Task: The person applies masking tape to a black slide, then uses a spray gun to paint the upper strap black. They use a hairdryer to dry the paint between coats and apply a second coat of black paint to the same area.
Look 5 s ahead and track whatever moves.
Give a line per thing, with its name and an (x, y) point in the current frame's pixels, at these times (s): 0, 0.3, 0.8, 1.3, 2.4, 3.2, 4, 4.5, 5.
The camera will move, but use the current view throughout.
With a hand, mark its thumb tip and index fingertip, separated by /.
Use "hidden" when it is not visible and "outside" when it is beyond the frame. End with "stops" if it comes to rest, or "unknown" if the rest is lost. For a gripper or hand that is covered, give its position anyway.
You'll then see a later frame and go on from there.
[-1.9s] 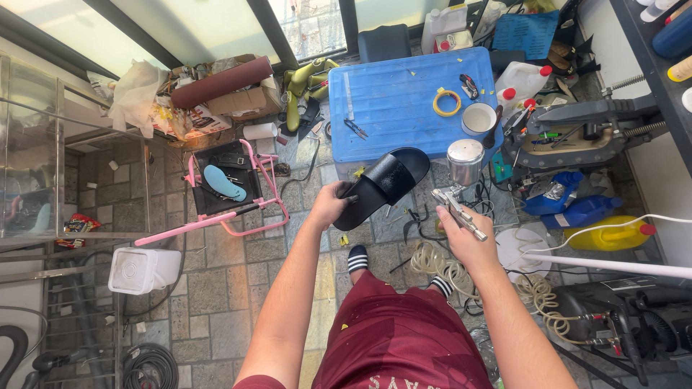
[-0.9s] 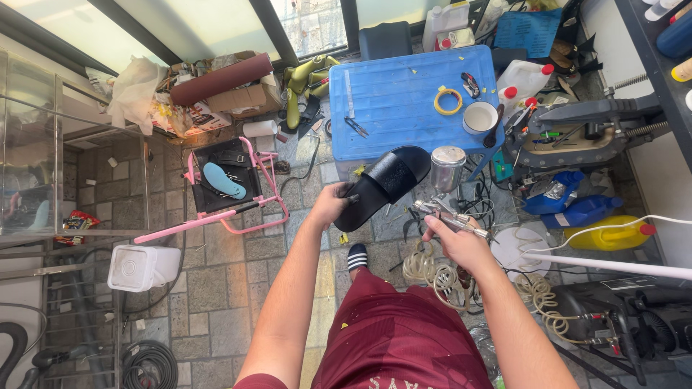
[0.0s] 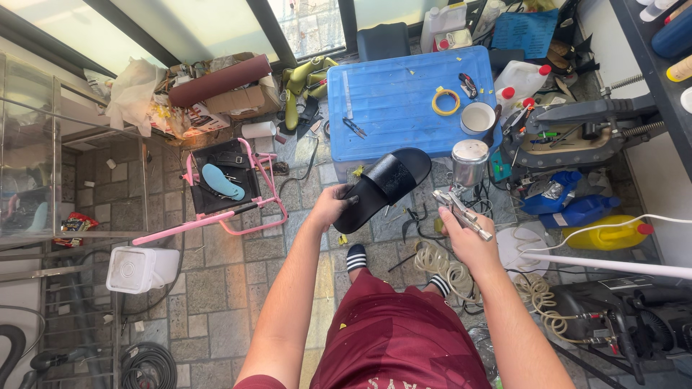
silver spray gun with cup: (463, 201) (456, 202) (441, 207) (440, 208) (460, 205) (439, 208) (459, 203) (458, 204) (443, 212)
right hand: (442, 209)/(444, 220) (439, 210)/(441, 222) (428, 219)/(434, 235) (425, 221)/(429, 242) (443, 215)/(443, 222) (427, 227)/(429, 241) (441, 218)/(445, 238) (441, 215)/(444, 227) (427, 225)/(434, 238)

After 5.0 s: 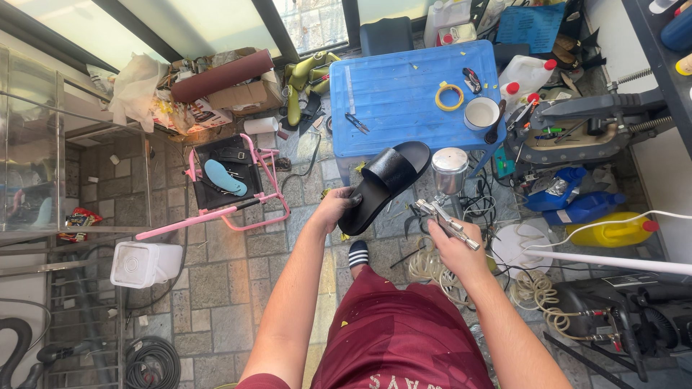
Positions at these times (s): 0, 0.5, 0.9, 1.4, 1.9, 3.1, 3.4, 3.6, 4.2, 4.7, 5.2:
silver spray gun with cup: (447, 210) (443, 208) (447, 206) (465, 202) (458, 201) (441, 205) (445, 204) (452, 201) (449, 203) (443, 206) (437, 210)
left hand: (360, 198)/(365, 191) (359, 199)/(363, 191) (358, 199)/(363, 191) (357, 197)/(362, 193) (355, 195)/(359, 195) (357, 195)/(361, 199) (360, 198)/(363, 203) stops
right hand: (430, 223)/(436, 236) (426, 223)/(434, 245) (431, 221)/(437, 242) (443, 213)/(443, 222) (437, 209)/(445, 219) (423, 215)/(427, 235) (426, 213)/(430, 228) (430, 210)/(434, 223) (431, 211)/(435, 220) (425, 216)/(427, 220) (421, 222)/(422, 222)

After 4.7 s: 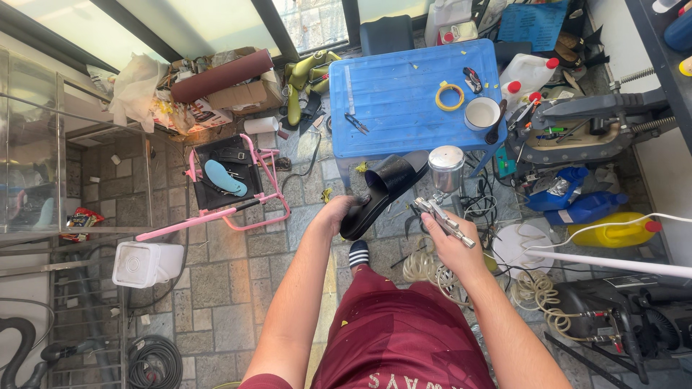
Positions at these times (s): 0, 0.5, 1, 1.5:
right hand: (425, 217)/(426, 221) (421, 223)/(422, 223) (422, 219)/(429, 236) (433, 213)/(434, 216)

